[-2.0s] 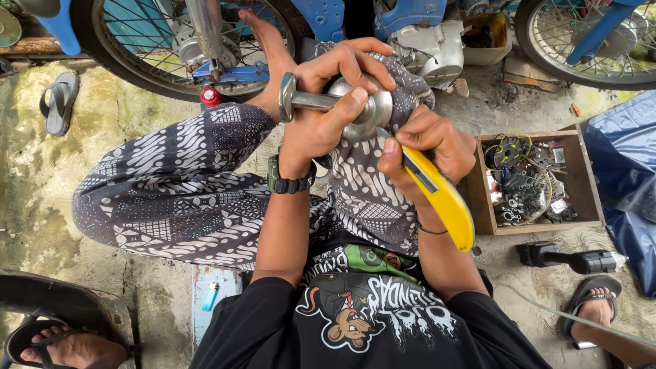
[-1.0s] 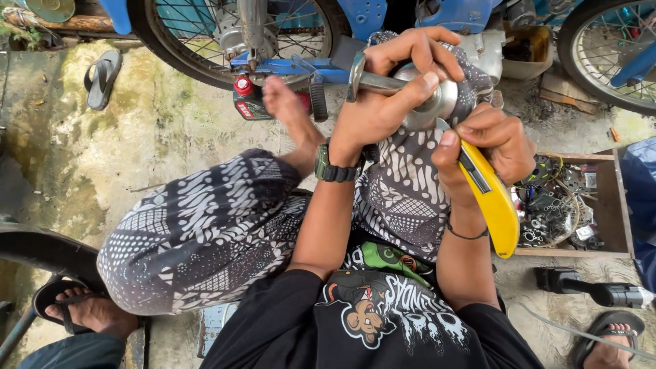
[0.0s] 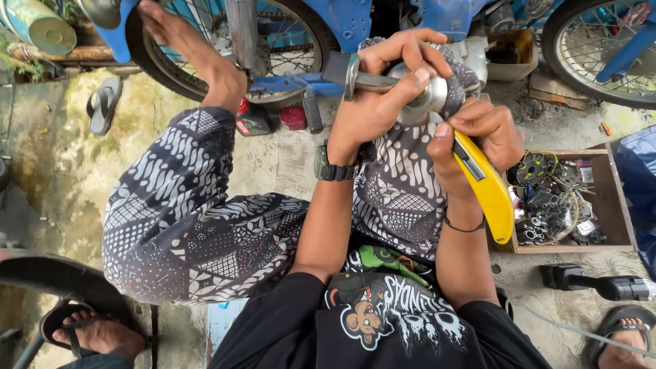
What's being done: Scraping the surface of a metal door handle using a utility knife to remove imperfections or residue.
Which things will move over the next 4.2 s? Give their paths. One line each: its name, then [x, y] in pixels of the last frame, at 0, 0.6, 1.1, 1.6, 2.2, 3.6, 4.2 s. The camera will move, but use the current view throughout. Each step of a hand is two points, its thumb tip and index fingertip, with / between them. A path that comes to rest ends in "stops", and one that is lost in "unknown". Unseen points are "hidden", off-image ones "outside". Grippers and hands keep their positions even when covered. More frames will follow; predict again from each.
metal door handle: [400, 87] [402, 87] [396, 88] [393, 92] [384, 92] [382, 103] [375, 105]
yellow utility knife: [483, 180] [483, 182] [479, 181] [479, 185] [467, 188] [460, 195] [458, 191]
left hand: [431, 70]/[426, 84] [433, 72]/[426, 83] [425, 70]/[416, 84] [423, 76]/[420, 88] [412, 74]/[408, 87] [409, 88]/[404, 97] [401, 91]/[400, 99]
right hand: [446, 122]/[458, 132] [445, 124]/[459, 135] [444, 123]/[457, 135] [442, 131]/[456, 140] [425, 133]/[439, 142] [418, 139]/[432, 152] [425, 131]/[437, 146]

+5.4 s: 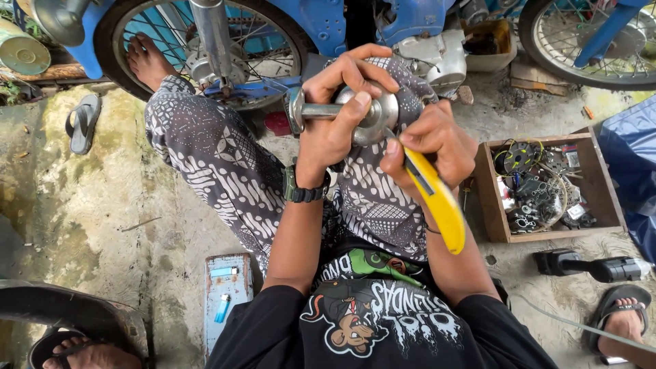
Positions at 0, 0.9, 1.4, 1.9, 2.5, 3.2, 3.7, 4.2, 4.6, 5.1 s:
metal door handle: [346, 111] [339, 112] [343, 111] [340, 113] [338, 111] [326, 99] [324, 99] [323, 99] [322, 97] [332, 104]
yellow utility knife: [434, 196] [431, 183] [435, 188] [432, 190] [428, 192] [422, 187] [415, 184] [415, 185] [411, 189] [428, 184]
left hand: [368, 93]/[367, 102] [358, 86]/[360, 95] [363, 86]/[361, 97] [359, 90]/[361, 100] [357, 88]/[360, 97] [335, 71]/[339, 89] [331, 69]/[338, 88] [330, 71]/[335, 89] [329, 72]/[333, 89] [330, 67]/[352, 86]
right hand: [392, 138]/[406, 148] [391, 128]/[404, 138] [395, 130]/[411, 144] [393, 131]/[404, 147] [389, 132]/[400, 148] [379, 129]/[394, 145] [369, 131]/[389, 139] [369, 132]/[394, 142] [364, 135]/[384, 149] [387, 133]/[408, 135]

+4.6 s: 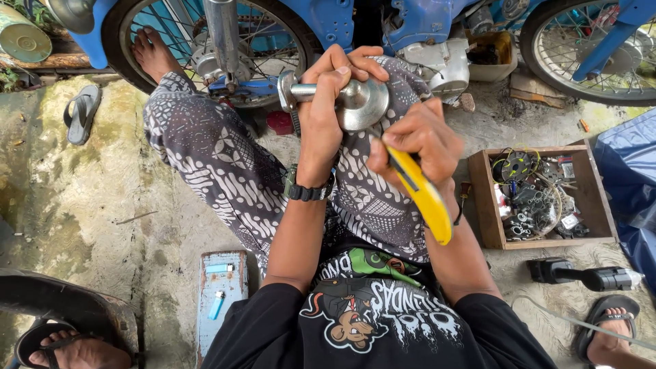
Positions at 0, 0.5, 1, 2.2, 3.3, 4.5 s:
metal door handle: [336, 96] [346, 103] [359, 108] [343, 112] [338, 128] [340, 130]
yellow utility knife: [419, 191] [437, 186] [449, 185] [462, 196] [445, 196] [436, 204]
left hand: [344, 72]/[347, 89] [348, 67]/[366, 87] [389, 109]/[403, 89] [353, 88]/[381, 86] [345, 97]/[368, 114] [345, 100]/[367, 117]
right hand: [376, 136]/[394, 150] [400, 134]/[419, 138] [411, 131]/[429, 135] [420, 144]/[441, 148] [396, 135]/[408, 147] [391, 142]/[404, 158]

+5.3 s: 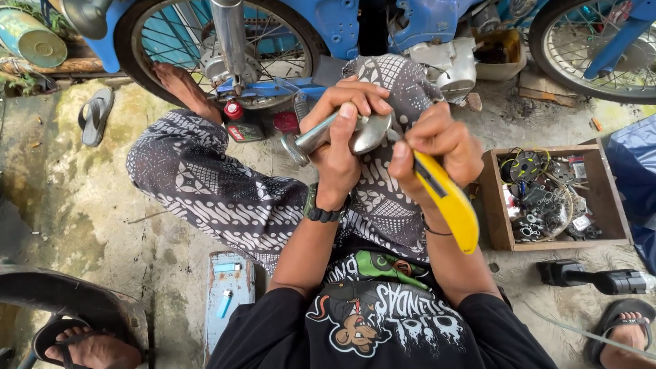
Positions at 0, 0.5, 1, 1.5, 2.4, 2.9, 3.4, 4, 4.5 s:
metal door handle: [340, 131] [342, 135] [339, 134] [337, 133] [334, 132] [334, 133] [332, 134] [345, 133] [350, 119]
yellow utility knife: [446, 197] [439, 201] [432, 207] [425, 212] [427, 207] [430, 203] [428, 204] [451, 194] [456, 176]
left hand: [345, 103]/[368, 120] [345, 106]/[368, 122] [344, 105]/[367, 120] [344, 104]/[366, 119] [342, 101]/[364, 115] [340, 101]/[365, 114] [337, 104]/[359, 118] [354, 114]/[369, 104] [359, 125]/[372, 113]
right hand: [396, 144]/[408, 159] [392, 145]/[405, 159] [383, 152]/[398, 166] [377, 157]/[392, 171] [380, 147]/[393, 163] [384, 146]/[398, 159] [381, 147]/[394, 160] [410, 143]/[429, 145] [413, 139]/[434, 133]

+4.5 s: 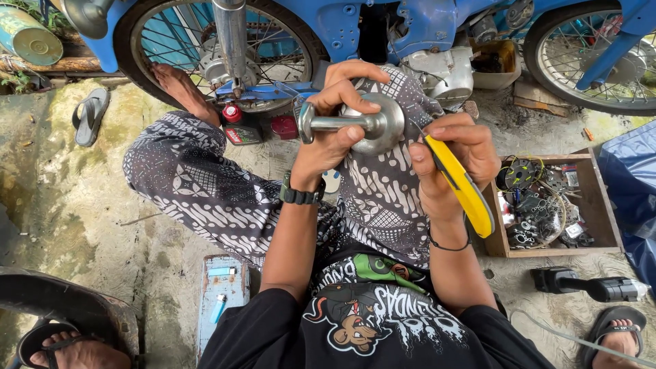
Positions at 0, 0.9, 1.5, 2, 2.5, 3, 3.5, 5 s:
metal door handle: [355, 123] [341, 112] [332, 106] [341, 106] [333, 109] [330, 113] [336, 116] [332, 133]
yellow utility knife: [458, 181] [455, 173] [444, 182] [459, 169] [433, 157] [419, 155] [396, 149] [381, 142]
left hand: [364, 129]/[376, 117] [340, 83]/[354, 93] [342, 117]/[355, 79] [359, 105]/[356, 47] [343, 126]/[332, 106] [361, 148]/[345, 108] [368, 138]/[355, 115] [363, 143]/[335, 123]
right hand: [416, 144]/[437, 138] [430, 146]/[428, 125] [404, 184]/[425, 151] [447, 236]/[451, 130] [394, 228]/[430, 129] [409, 170]/[429, 147] [380, 150]/[389, 138] [358, 135]/[378, 134]

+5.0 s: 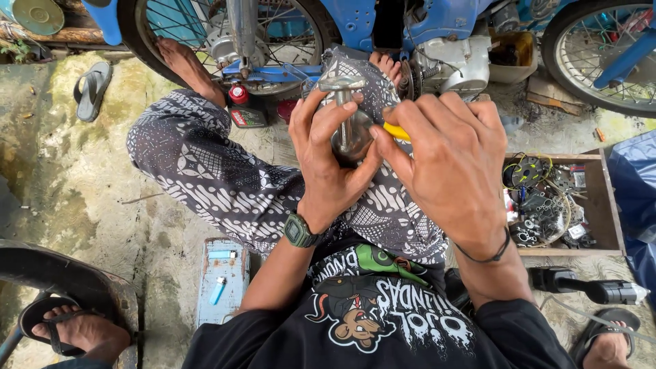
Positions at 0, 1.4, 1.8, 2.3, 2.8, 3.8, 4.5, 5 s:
yellow utility knife: [398, 132] [395, 135] [393, 133] [390, 129] [389, 127] [387, 121] [388, 123] [403, 110]
left hand: [378, 133]/[350, 110] [377, 135]/[358, 109] [373, 131]/[355, 106] [373, 130]/[356, 105] [372, 128]/[356, 104] [375, 128]/[359, 104] [375, 127]/[356, 104] [380, 136]/[337, 102]
right hand: [373, 124]/[395, 124] [370, 127]/[397, 132] [370, 124]/[395, 130] [369, 118]/[400, 129] [372, 115]/[400, 128] [372, 110]/[397, 116] [369, 118]/[395, 118] [377, 112]/[395, 104]

